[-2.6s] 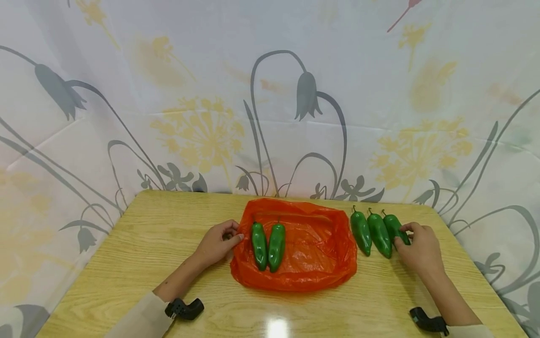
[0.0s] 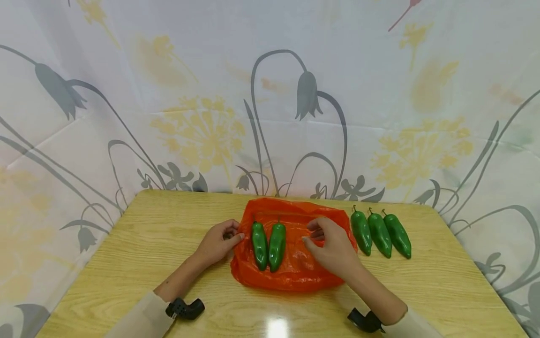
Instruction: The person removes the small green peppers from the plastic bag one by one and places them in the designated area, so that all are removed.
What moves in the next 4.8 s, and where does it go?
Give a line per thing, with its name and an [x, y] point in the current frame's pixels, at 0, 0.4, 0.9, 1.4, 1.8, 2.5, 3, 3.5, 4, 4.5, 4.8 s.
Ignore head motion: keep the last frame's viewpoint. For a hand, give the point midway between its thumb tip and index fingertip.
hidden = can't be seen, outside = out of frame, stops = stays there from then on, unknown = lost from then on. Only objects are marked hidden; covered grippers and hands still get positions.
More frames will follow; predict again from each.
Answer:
small green pepper: [277, 246] [277, 246] [277, 246] [276, 244] [281, 241] [282, 240] [282, 238] [288, 236] [298, 236] [313, 235] [321, 232]
right hand: [306, 234] [295, 236] [284, 234] [279, 233] [280, 238] [282, 237] [282, 237] [288, 235] [297, 237] [311, 234] [319, 231]

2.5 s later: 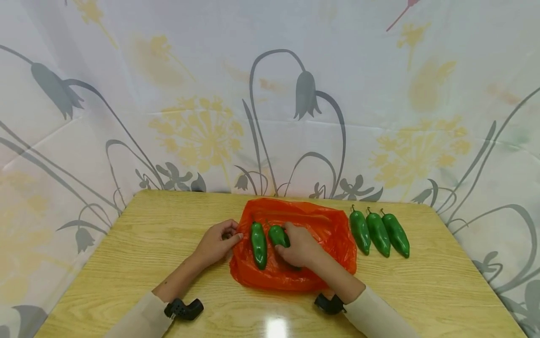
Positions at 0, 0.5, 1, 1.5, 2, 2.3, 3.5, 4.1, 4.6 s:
small green pepper: [281, 239] [281, 238] [287, 236] [297, 236] [312, 234] [320, 232] [368, 230] [393, 221] [405, 219]
right hand: [281, 237] [281, 237] [287, 235] [295, 237] [310, 234] [317, 231] [367, 226] [392, 220] [406, 218]

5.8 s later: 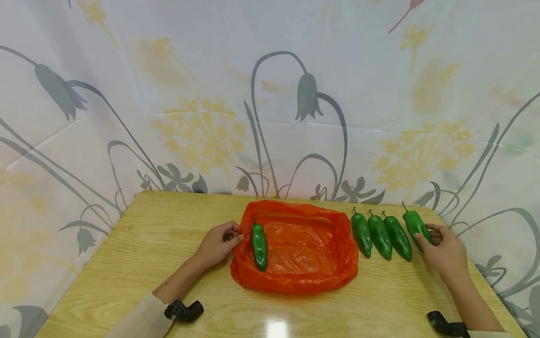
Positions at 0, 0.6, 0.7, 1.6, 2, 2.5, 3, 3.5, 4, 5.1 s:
right hand: [424, 228] [424, 233] [424, 233] [416, 225] [396, 224] [366, 227] [339, 231] [316, 234] [297, 238] [269, 241]

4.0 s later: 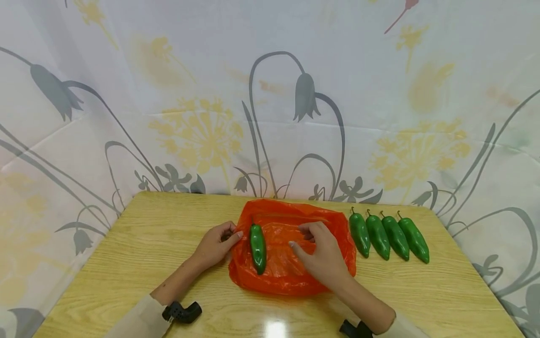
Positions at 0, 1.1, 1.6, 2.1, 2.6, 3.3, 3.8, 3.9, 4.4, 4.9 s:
small green pepper: [257, 249] [257, 249] [258, 246] [259, 242] [261, 239] [268, 242] [280, 243] [285, 243] [310, 242] [331, 239]
right hand: [295, 238] [268, 241] [261, 239] [260, 239] [263, 241] [269, 243] [279, 244] [283, 243] [308, 242] [329, 239]

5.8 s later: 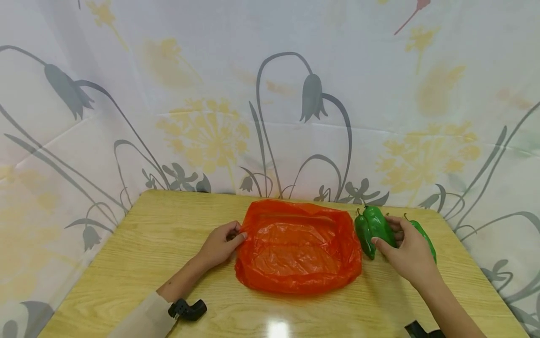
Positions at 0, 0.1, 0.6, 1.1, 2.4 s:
small green pepper: [380, 226] [384, 225] [403, 221] [421, 221] [439, 236]
right hand: [379, 227] [384, 226] [404, 222] [424, 220] [444, 234]

